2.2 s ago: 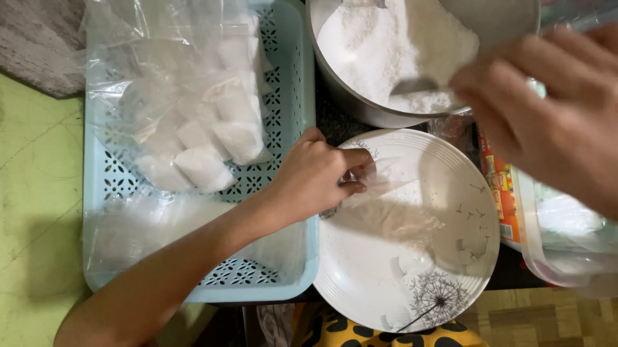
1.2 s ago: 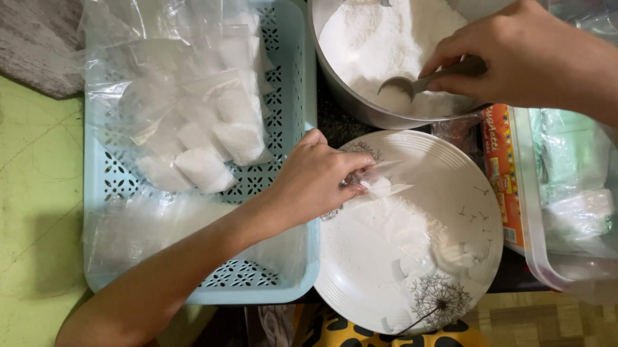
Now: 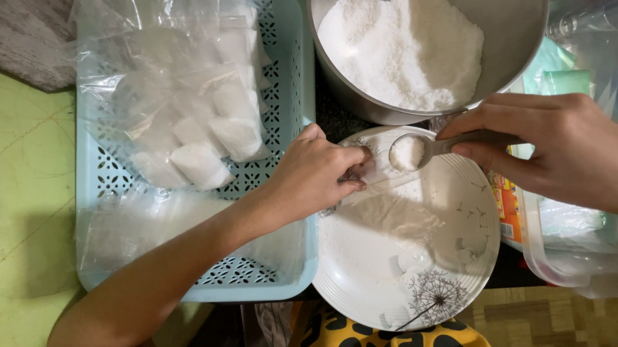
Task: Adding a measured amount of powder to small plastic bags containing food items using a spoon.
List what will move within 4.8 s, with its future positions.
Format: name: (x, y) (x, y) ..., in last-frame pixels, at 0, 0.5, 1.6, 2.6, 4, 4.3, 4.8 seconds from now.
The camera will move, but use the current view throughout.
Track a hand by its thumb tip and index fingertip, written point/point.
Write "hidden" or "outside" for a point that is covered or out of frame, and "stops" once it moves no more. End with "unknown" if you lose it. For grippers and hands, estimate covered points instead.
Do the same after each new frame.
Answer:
gray measuring spoon: (444, 146) (420, 153) (417, 18) (430, 64) (424, 149) (408, 158) (443, 51)
left hand: (365, 187)/(351, 177) (362, 185)/(364, 176) (359, 183)/(360, 175) (357, 179)/(357, 175) (362, 177)/(364, 169) (359, 177)/(364, 169) (364, 180)/(359, 174)
right hand: (459, 150)/(442, 136) (460, 138)/(445, 141) (441, 19)/(440, 18) (448, 56)/(439, 59) (438, 146)/(442, 133) (459, 159)/(429, 144) (463, 45)/(467, 42)

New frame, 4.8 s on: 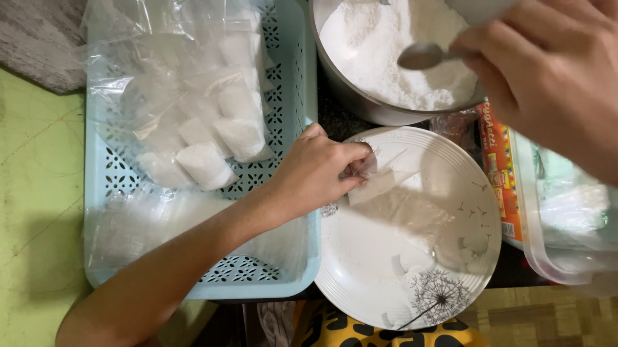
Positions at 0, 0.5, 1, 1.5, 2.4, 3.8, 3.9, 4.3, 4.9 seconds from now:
gray measuring spoon: (442, 54) (412, 50) (431, 83) (459, 87) (429, 144) (416, 36) (412, 33) (424, 78) (460, 87)
right hand: (461, 48)/(465, 46) (453, 37)/(416, 38) (441, 83)/(429, 77) (466, 88)/(451, 76) (442, 140)/(435, 130) (436, 22)/(427, 25) (427, 18)/(420, 21) (432, 76)/(426, 72) (465, 92)/(454, 76)

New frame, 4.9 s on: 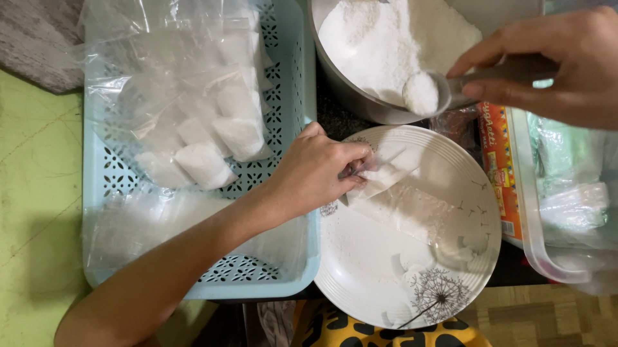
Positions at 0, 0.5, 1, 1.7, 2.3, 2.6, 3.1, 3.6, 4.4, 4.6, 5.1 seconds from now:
gray measuring spoon: (461, 85) (435, 136) (410, 154) (407, 30) (430, 75) (449, 68) (454, 127) (430, 141) (439, 52) (417, 36) (420, 76)
right hand: (466, 90)/(455, 74) (447, 141)/(436, 126) (449, 139)/(428, 143) (432, 18)/(411, 16) (440, 66)/(434, 66) (456, 80)/(453, 62) (458, 143)/(448, 124) (446, 139)/(438, 135) (458, 40)/(458, 39) (440, 18)/(419, 23) (434, 67)/(423, 65)

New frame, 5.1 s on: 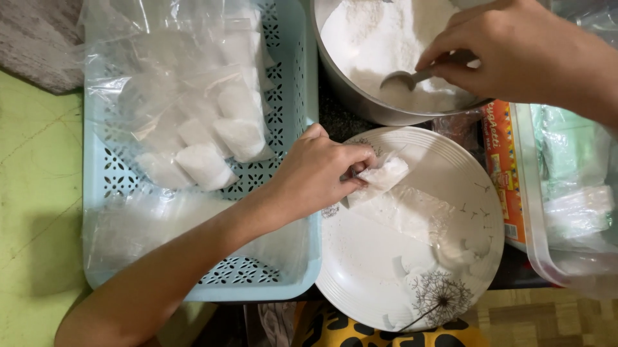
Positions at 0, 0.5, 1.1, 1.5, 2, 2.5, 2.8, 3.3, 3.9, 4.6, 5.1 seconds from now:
gray measuring spoon: (423, 75) (442, 57) (454, 128) (426, 153) (440, 60) (472, 43) stops
small clear plastic bag: (382, 176) (383, 175) (382, 174) (380, 181) (388, 177) (387, 186) (381, 190) (395, 175) (412, 167) (408, 146) (391, 191)
left hand: (366, 184)/(366, 172) (364, 185)/(366, 172) (365, 184)/(348, 175) (367, 184)/(364, 171) (366, 183)/(371, 175) (363, 177)/(374, 178) (358, 171)/(369, 181) (398, 208)/(393, 165) (402, 163)/(411, 155) (394, 152)/(398, 139) (388, 148)/(391, 143)
right hand: (437, 67)/(426, 65) (464, 45)/(445, 49) (460, 136)/(450, 119) (456, 137)/(440, 145) (463, 51)/(449, 55) (453, 153)/(424, 152) (413, 194)/(405, 183) (418, 173)/(432, 174) (392, 199)/(385, 153) (400, 158)/(384, 143) (384, 204)/(415, 199)

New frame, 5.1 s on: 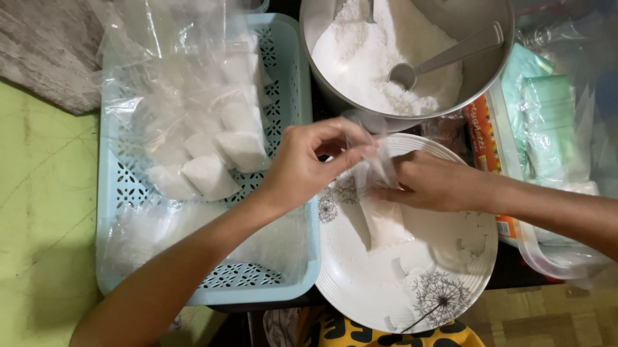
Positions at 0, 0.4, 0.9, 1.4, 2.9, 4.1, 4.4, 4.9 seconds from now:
left hand: (370, 152)/(373, 147) (381, 164)/(375, 157) (367, 161)/(365, 137) (359, 162)/(361, 127) (354, 135)/(362, 120) (372, 159)/(373, 147) (369, 160)/(372, 147) (366, 166)/(367, 157)
right hand: (374, 207)/(405, 202) (378, 209)/(395, 198) (377, 157)/(379, 160) (377, 167)/(380, 164) (374, 184)/(393, 176) (381, 184)/(381, 152) (383, 153)/(377, 148) (391, 150)/(390, 134)

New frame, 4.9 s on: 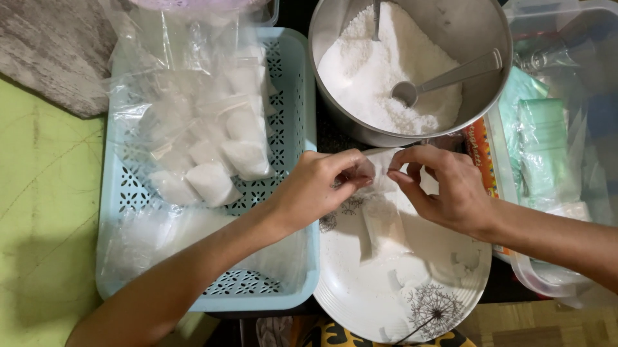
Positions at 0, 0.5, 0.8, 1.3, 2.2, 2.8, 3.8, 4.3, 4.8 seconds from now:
gray measuring spoon: (446, 78) (446, 78) (446, 78) (446, 78) (402, 67) (399, 103) (423, 180) (426, 153) (415, 160)
small clear plastic bag: (381, 212) (383, 213) (383, 214) (382, 217) (379, 215) (379, 217) (385, 225) (385, 219) (386, 218)
left hand: (369, 183)/(371, 175) (366, 187)/(374, 172) (361, 187)/(365, 173) (356, 191)/(368, 174) (364, 201)/(361, 184) (367, 202)/(369, 180) (368, 192)/(373, 168) (372, 198)/(372, 171) (372, 196)/(369, 170)
right hand: (394, 168)/(394, 154) (402, 171)/(389, 171) (400, 168)/(390, 171) (392, 188)/(384, 188) (425, 60)/(420, 61) (401, 113)/(400, 106) (433, 189)/(414, 165) (436, 159)/(428, 140) (428, 162)/(423, 149)

